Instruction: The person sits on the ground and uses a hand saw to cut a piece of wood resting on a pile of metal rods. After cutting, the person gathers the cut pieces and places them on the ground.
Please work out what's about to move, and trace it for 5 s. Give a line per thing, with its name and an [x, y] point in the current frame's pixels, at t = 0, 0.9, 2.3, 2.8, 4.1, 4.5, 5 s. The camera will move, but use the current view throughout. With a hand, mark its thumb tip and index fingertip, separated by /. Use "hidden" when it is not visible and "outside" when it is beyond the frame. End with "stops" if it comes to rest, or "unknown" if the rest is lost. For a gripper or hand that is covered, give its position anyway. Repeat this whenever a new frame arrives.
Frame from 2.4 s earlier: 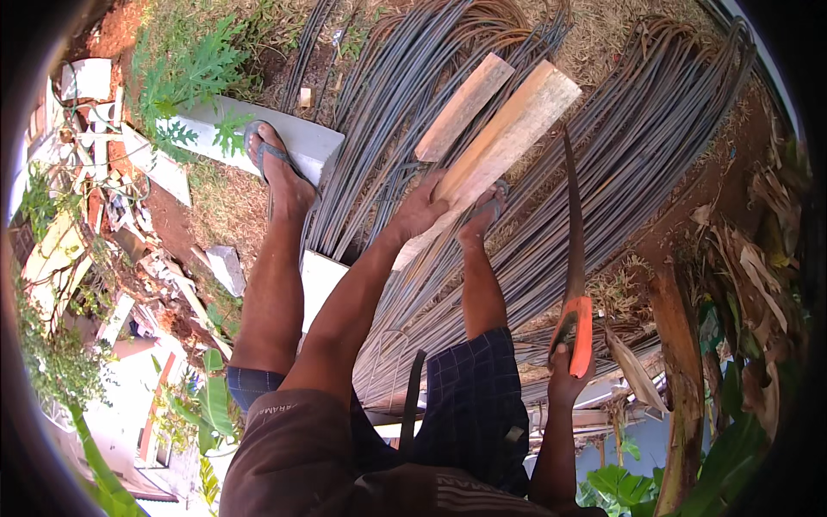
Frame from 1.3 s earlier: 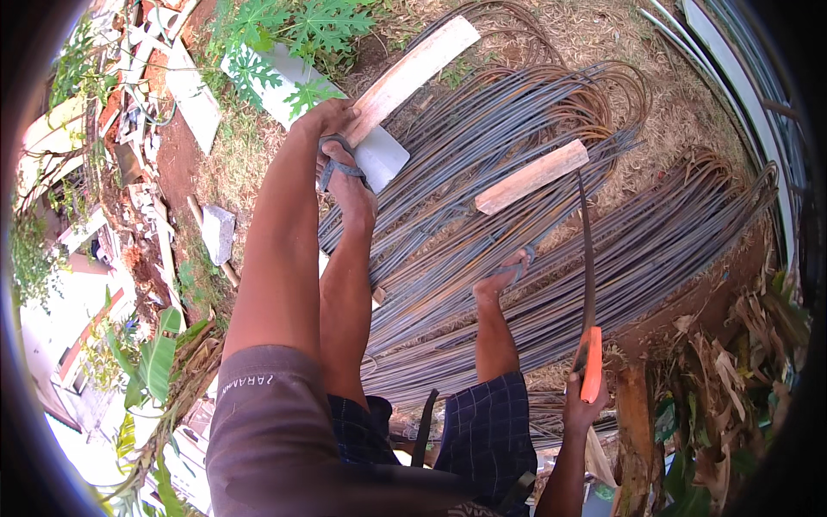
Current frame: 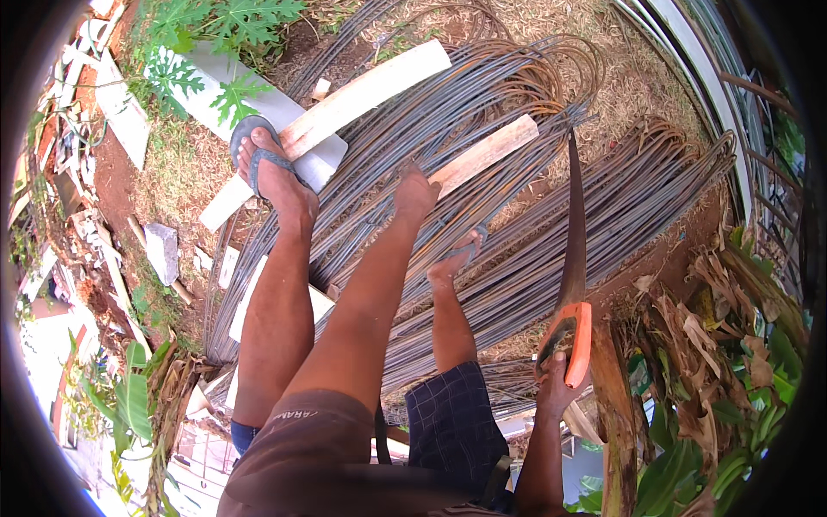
hand saw with orange handle: [575, 269] [574, 256] [496, 242] [545, 243] [540, 264] [427, 279] [381, 266]
short wooden plank: [481, 155] [376, 111] [381, 86] [381, 84] [376, 77] stops
left hand: [437, 191]/[421, 173] [304, 169]/[306, 157] [331, 147]/[313, 92] [322, 144]/[305, 115] [250, 125]/[228, 110] [260, 184]/[247, 165] [268, 180]/[246, 160]
right hand: [558, 353]/[561, 355] [571, 341]/[575, 340] [498, 399]/[513, 388] [523, 381]/[537, 376] [523, 395]/[532, 386] [461, 418]/[480, 405] [433, 392]/[449, 379]

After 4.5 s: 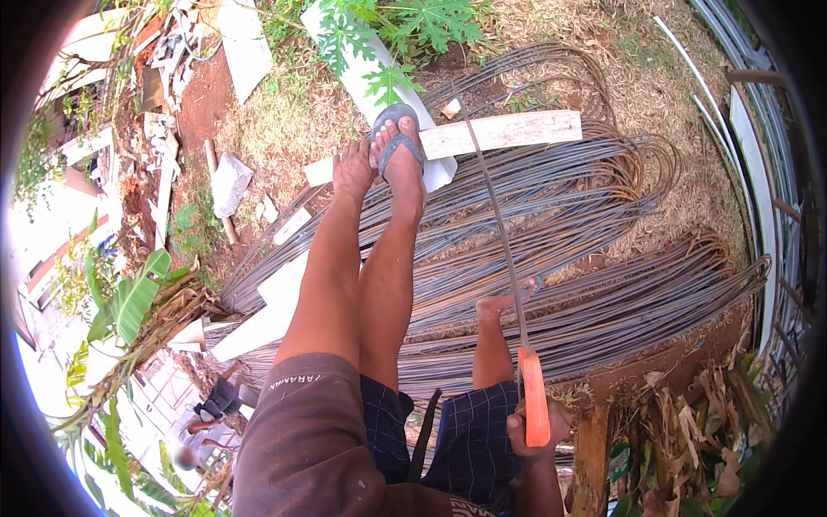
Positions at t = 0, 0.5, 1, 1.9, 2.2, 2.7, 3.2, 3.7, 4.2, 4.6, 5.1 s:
hand saw with orange handle: [516, 291] [484, 267] [443, 243] [447, 237] [453, 243] [454, 227] [438, 164] [437, 161] [455, 223] [460, 262] [446, 146]
long wooden plank: [442, 141] [437, 127] [435, 135] [432, 141] [439, 141] [447, 147] [448, 147] [446, 151] [447, 148] [445, 148] [456, 155]
left hand: [371, 163]/[366, 141] [381, 163]/[368, 137] [383, 166]/[372, 141] [396, 136]/[383, 133] [400, 128]/[393, 132] [403, 132]/[403, 140] [403, 132]/[401, 140] [405, 130]/[404, 139] [402, 129]/[401, 139] [398, 132]/[397, 141] [418, 128]/[416, 140]
right hand: [502, 415]/[518, 410] [484, 387]/[499, 381] [432, 326]/[446, 315] [437, 328]/[451, 319] [443, 330]/[458, 319] [444, 335]/[459, 330] [435, 216]/[446, 213] [438, 212]/[446, 209] [442, 296]/[454, 283] [449, 358]/[460, 333] [443, 186]/[452, 181]

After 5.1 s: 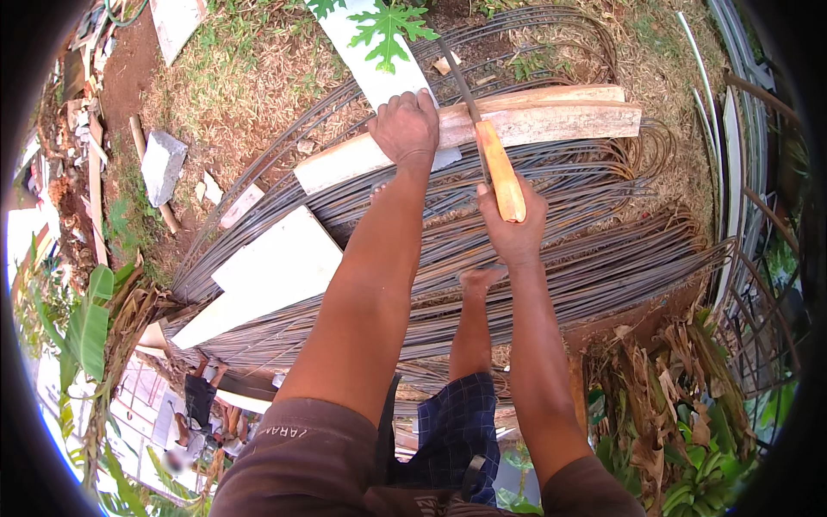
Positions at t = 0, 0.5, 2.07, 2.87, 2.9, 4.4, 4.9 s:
hand saw with orange handle: [483, 132] [501, 268] [498, 229] [514, 214] [513, 219] [523, 253] [517, 230]
right hand: [479, 185]/[488, 178] [498, 375]/[507, 357] [493, 318]/[506, 309] [515, 338]/[530, 319] [516, 341]/[531, 322] [530, 367]/[543, 349] [528, 348]/[539, 331]

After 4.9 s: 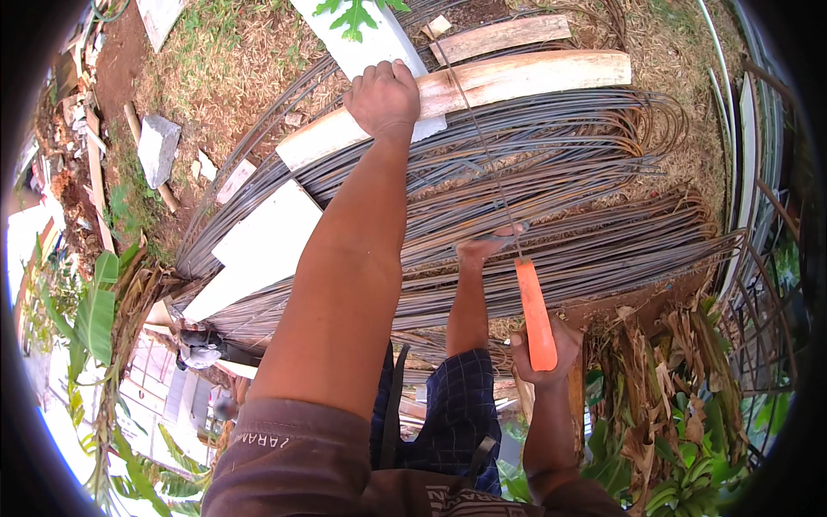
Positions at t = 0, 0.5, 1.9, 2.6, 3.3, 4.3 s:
hand saw with orange handle: [504, 207] [511, 224] [507, 243] [495, 206] [461, 86] [464, 76]
right hand: [511, 337]/[524, 319] [509, 339]/[522, 328] [507, 365]/[519, 358] [493, 292]/[500, 268] [454, 145]/[465, 141] [454, 142]/[466, 139]

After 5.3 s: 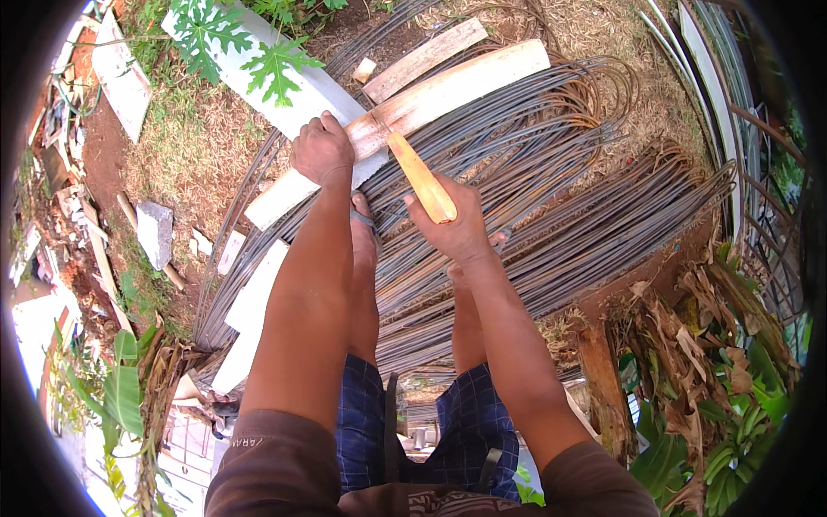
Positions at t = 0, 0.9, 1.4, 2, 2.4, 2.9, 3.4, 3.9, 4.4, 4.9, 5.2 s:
hand saw with orange handle: [401, 149] [432, 199] [444, 217] [404, 149] [451, 253] [447, 245] [447, 259] [448, 266] [445, 266] [386, 132] [387, 130]
left hand: [326, 113]/[324, 128] [312, 119]/[314, 134] [316, 120]/[318, 134] [325, 117]/[329, 130] [318, 124]/[321, 136] [315, 124]/[318, 136] [315, 126]/[318, 137] [315, 126]/[317, 137] [316, 123]/[317, 137] [315, 116]/[312, 128] [317, 114]/[314, 125]
right hand: [406, 197]/[416, 186] [465, 286]/[468, 229] [481, 306]/[488, 255] [412, 196]/[418, 147] [477, 341]/[486, 299] [494, 361]/[500, 320] [487, 371]/[495, 337] [482, 367]/[491, 327] [476, 375]/[484, 346] [408, 221]/[418, 159] [407, 217]/[419, 157]

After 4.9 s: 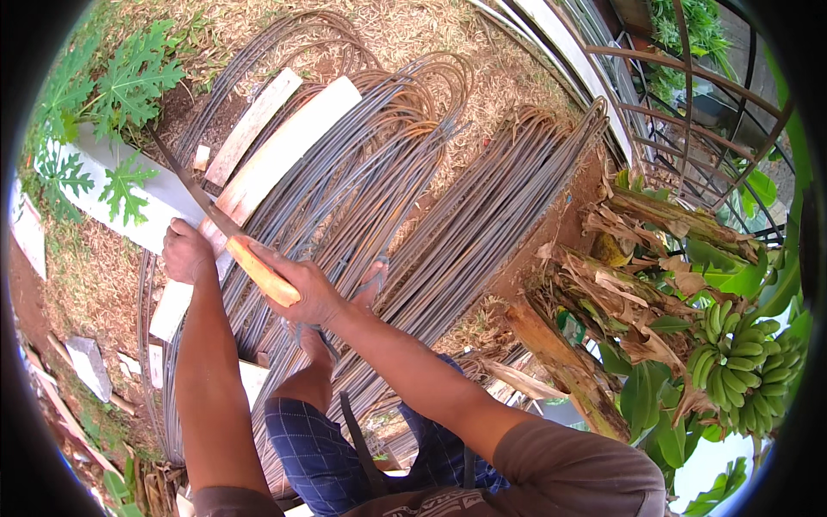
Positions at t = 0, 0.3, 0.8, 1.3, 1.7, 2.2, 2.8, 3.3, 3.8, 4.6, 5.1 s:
hand saw with orange handle: [222, 222] [222, 221] [226, 239] [218, 243] [226, 233] [312, 289] [322, 297] [316, 288] [281, 258] [272, 245] [301, 268]
long wooden plank: [243, 196] [240, 196] [221, 183] [209, 195] [215, 194] [217, 199] [212, 211] [210, 210] [210, 208] stops
left hand: [173, 218]/[177, 228] [174, 216]/[178, 225] [165, 204]/[167, 207] [219, 237]/[183, 206] [223, 226]/[188, 207] [225, 225]/[190, 209] [226, 227]/[191, 211] stops
right hand: [269, 296]/[255, 239] [268, 292]/[256, 236] [254, 279]/[240, 230] [247, 273]/[234, 231] [263, 269]/[256, 230] [362, 333]/[354, 299] [379, 343]/[370, 311] [379, 337]/[367, 306] [347, 305]/[333, 270] [335, 290]/[321, 260] [362, 311]/[347, 281]

